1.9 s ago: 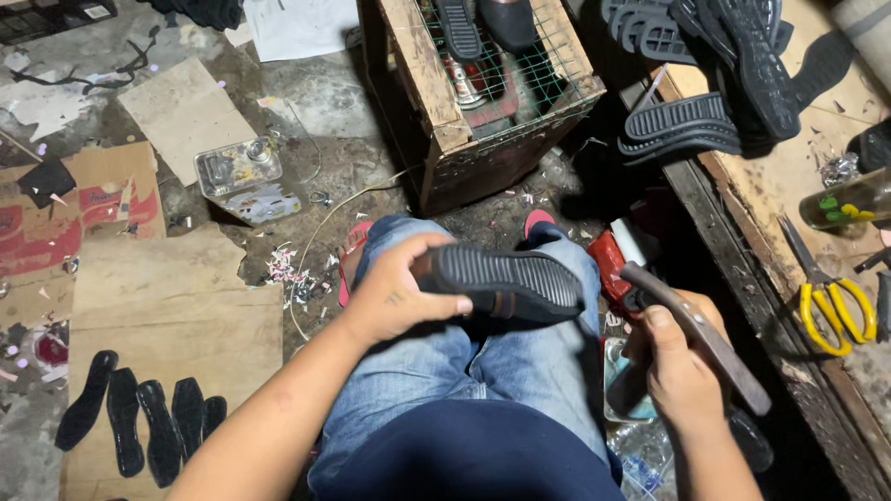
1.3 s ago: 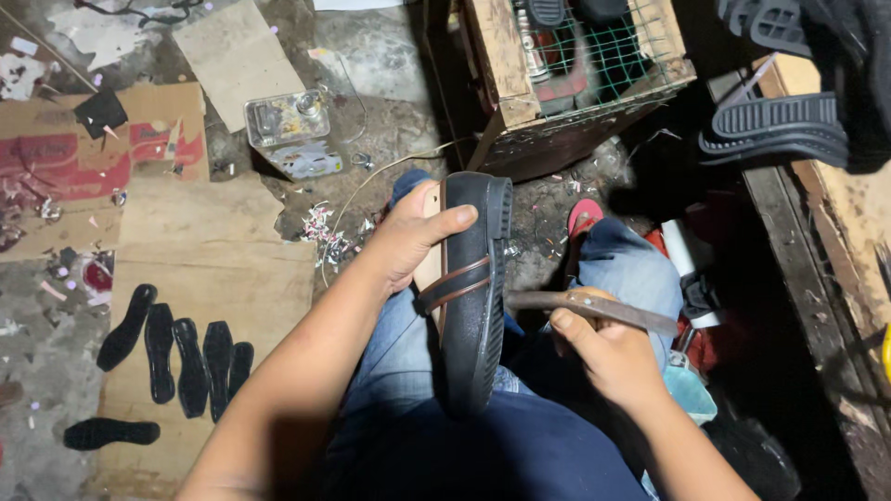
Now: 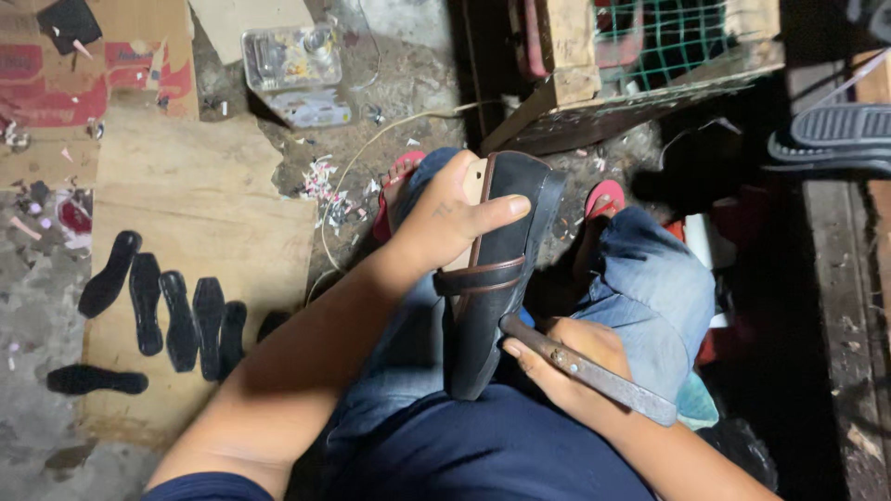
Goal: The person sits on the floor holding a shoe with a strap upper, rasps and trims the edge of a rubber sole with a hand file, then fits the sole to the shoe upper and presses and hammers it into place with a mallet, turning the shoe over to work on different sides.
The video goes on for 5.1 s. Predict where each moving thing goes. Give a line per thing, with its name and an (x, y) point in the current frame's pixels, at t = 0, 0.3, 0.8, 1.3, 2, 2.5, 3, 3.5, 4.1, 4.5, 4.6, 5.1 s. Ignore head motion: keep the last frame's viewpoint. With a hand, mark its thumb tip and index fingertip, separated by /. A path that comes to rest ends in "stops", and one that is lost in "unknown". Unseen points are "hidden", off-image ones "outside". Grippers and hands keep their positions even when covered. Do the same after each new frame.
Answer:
black shoe with brown straps on a last: (493, 273) (495, 279) (503, 286) (498, 278) (506, 272) (502, 274) (570, 331) (574, 411) (557, 379) (489, 350) (491, 302) (486, 232)
cobbler's hammer with long metal head: (578, 366) (585, 373) (624, 328) (617, 286) (649, 248) (657, 218) (731, 376) (733, 415) (701, 398) (632, 458) (624, 412) (590, 356)
left hand: (521, 206)/(506, 176) (519, 204)/(505, 178) (532, 219)/(509, 191) (523, 216)/(515, 177) (538, 210)/(527, 177) (543, 212)/(524, 179) (563, 397)/(578, 269) (572, 453)/(576, 366) (546, 437)/(569, 390) (478, 341)/(504, 344) (476, 314)/(478, 287) (488, 277)/(450, 217)
right hand: (515, 349)/(557, 362) (519, 367)/(557, 377) (577, 335)/(580, 321) (572, 279)/(579, 280) (588, 239)/(607, 250) (603, 209)/(613, 226) (676, 388)/(673, 377) (668, 416)/(675, 418) (634, 405)/(647, 402) (554, 465)/(583, 449) (548, 417)/(574, 410) (529, 341)/(551, 348)

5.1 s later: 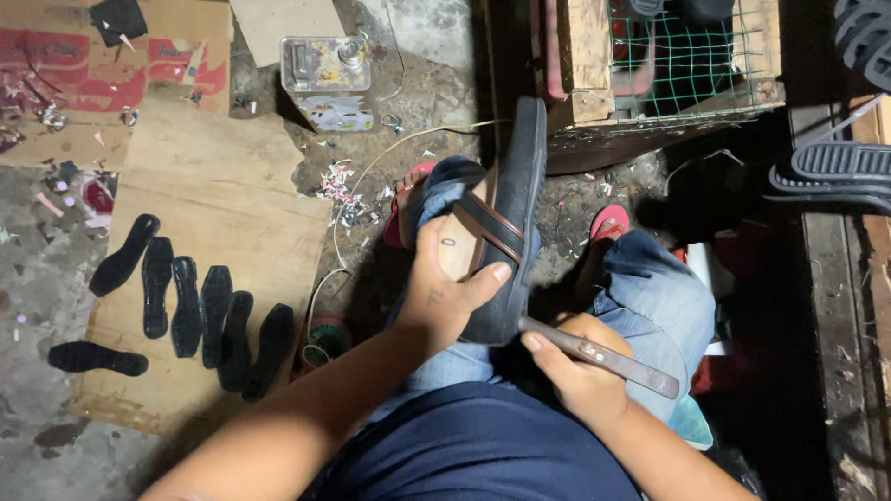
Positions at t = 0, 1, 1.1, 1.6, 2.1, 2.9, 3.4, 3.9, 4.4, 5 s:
black shoe with brown straps on a last: (501, 230) (518, 228) (519, 224) (520, 229) (507, 223) (500, 303) (498, 291) (508, 299) stops
cobbler's hammer with long metal head: (592, 355) (591, 295) (596, 287) (623, 333) (601, 337) (615, 366) (598, 318) (621, 311) (640, 320) (623, 308)
left hand: (500, 271)/(468, 214) (513, 285)/(470, 213) (512, 285)/(463, 212) (516, 271)/(487, 213) (499, 259)/(481, 209) (468, 172)/(512, 228) (479, 164)/(506, 202) (528, 176)/(517, 198) stops
right hand: (533, 337)/(554, 346) (558, 290)/(569, 303) (548, 287)/(565, 303) (560, 333)/(587, 344) (534, 330)/(554, 327) (561, 361)/(578, 361) (538, 319)/(562, 320) (552, 321)/(582, 326) (564, 314)/(590, 324) (556, 310)/(584, 324)

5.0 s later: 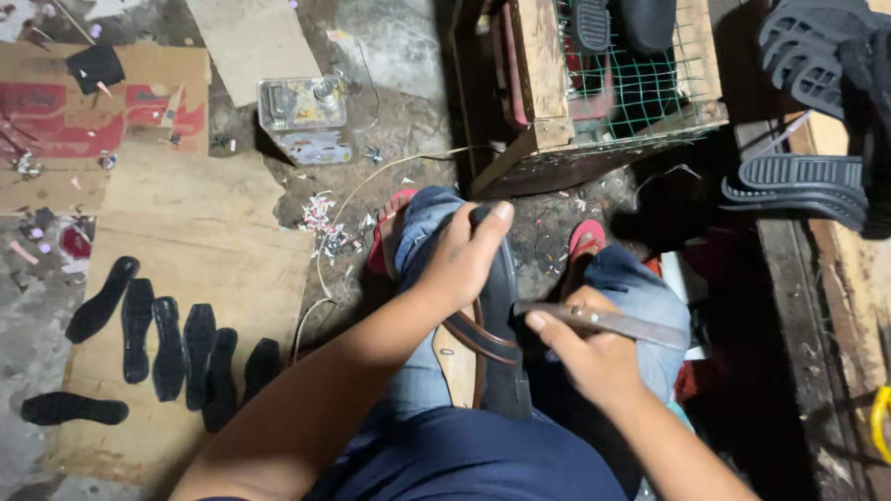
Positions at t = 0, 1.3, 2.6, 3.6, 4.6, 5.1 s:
black shoe with brown straps on a last: (493, 320) (484, 300) (536, 323) (455, 285) (459, 247) (458, 252)
cobbler's hammer with long metal head: (596, 321) (570, 212) (705, 368) (611, 410) (577, 301) (559, 238)
left hand: (498, 208)/(493, 223) (489, 191)/(490, 211) (549, 392)/(579, 316) (475, 291)/(487, 299) (477, 280)/(462, 247) (478, 282)/(467, 257)
right hand: (534, 327)/(562, 339) (527, 211)/(541, 228) (620, 374)/(646, 382) (552, 414)/(555, 379) (521, 303)/(538, 307) (511, 246)/(526, 252)

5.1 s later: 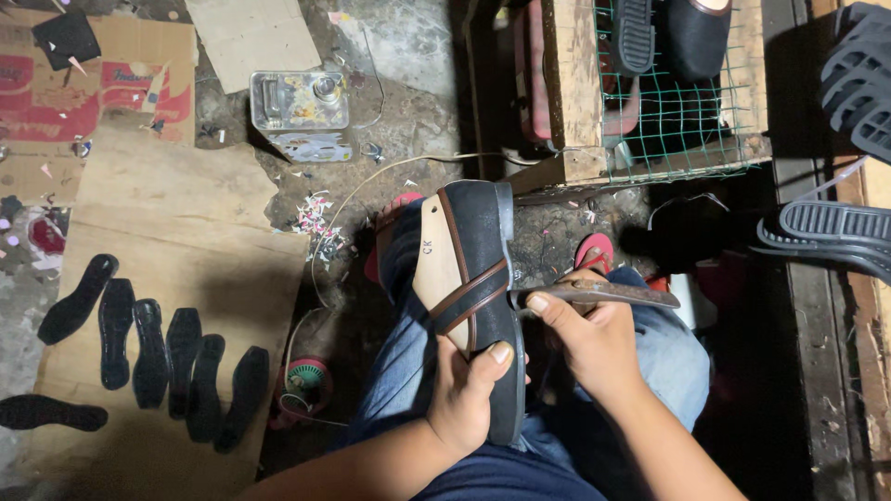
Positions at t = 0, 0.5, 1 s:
black shoe with brown straps on a last: (476, 306) (490, 319) (645, 351)
cobbler's hammer with long metal head: (590, 296) (610, 321) (773, 467)
left hand: (499, 349)/(484, 309) (509, 364)/(502, 313) (615, 410)/(611, 320)
right hand: (536, 302)/(550, 307) (563, 319)/(556, 321) (681, 480)/(709, 400)

